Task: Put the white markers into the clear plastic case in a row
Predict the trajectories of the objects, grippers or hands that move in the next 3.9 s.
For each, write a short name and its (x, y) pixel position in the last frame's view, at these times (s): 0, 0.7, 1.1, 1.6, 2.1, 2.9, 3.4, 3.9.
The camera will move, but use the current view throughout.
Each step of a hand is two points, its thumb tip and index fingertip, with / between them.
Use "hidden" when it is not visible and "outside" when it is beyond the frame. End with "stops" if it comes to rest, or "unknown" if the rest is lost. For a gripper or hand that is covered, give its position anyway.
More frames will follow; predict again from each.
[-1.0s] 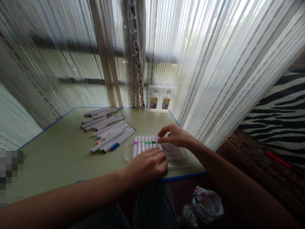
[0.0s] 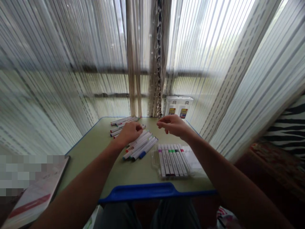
white marker with pale green tip: (142, 127) (135, 131) (144, 123) (153, 123) (156, 124) (158, 130) (153, 127) (153, 131)
left hand: (141, 130)/(141, 132) (143, 134)/(141, 138) (148, 118)/(147, 122) (150, 120)/(150, 120) (153, 126)/(153, 124) (157, 129)/(156, 132) (152, 123)/(156, 123) (153, 131)/(157, 128)
right hand: (157, 124)/(157, 127) (163, 127)/(163, 129) (160, 128)/(162, 133) (160, 128)/(159, 126) (164, 122)/(164, 122) (158, 129)/(159, 134) (159, 130)/(156, 133) (161, 134)/(158, 136)

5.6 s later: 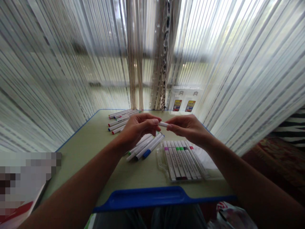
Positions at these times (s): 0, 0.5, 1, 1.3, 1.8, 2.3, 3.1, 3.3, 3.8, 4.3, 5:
left hand: (160, 122)/(161, 121) (159, 123)/(162, 122) (162, 126)/(161, 125) (167, 130)/(165, 128) (163, 127)/(166, 123) (158, 124)/(165, 123) (161, 127)/(164, 125) (161, 126)/(164, 126) (161, 128)/(165, 121) (168, 130)/(164, 130) (167, 129)/(165, 129)

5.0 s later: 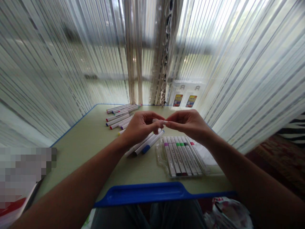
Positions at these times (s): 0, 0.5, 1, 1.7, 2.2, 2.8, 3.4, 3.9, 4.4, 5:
white marker with pale green tip: (165, 122) (165, 123) (165, 123) (161, 117) (159, 113) (161, 109) (166, 111) (164, 112) (166, 113) (166, 116)
left hand: (167, 125)/(165, 124) (165, 124)/(166, 124) (167, 125)/(165, 124) (156, 113)/(155, 115) (148, 109)/(149, 110) (147, 101)/(153, 105) (160, 114)/(160, 113) (157, 112)/(163, 110) (158, 116)/(164, 112) (158, 118)/(160, 116)
right hand: (164, 127)/(165, 125) (164, 126)/(166, 126) (165, 125)/(166, 126) (168, 121)/(166, 119) (172, 116)/(168, 113) (178, 107)/(174, 109) (176, 107)/(175, 111) (177, 106)/(176, 109) (177, 106)/(177, 109) (173, 112)/(173, 114)

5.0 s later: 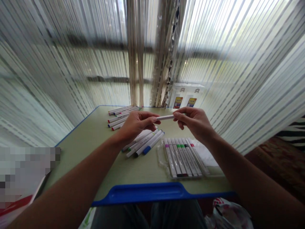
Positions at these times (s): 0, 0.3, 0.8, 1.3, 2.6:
white marker with pale green tip: (166, 117) (169, 120) (169, 126) (167, 121) (163, 112)
left hand: (159, 120)/(161, 118) (162, 123)/(162, 121) (168, 128)/(167, 127) (161, 123)/(163, 119) (149, 111)/(155, 110)
right hand: (173, 114)/(174, 116) (168, 121)/(169, 121) (164, 127)/(169, 127) (167, 123)/(168, 123) (177, 109)/(174, 110)

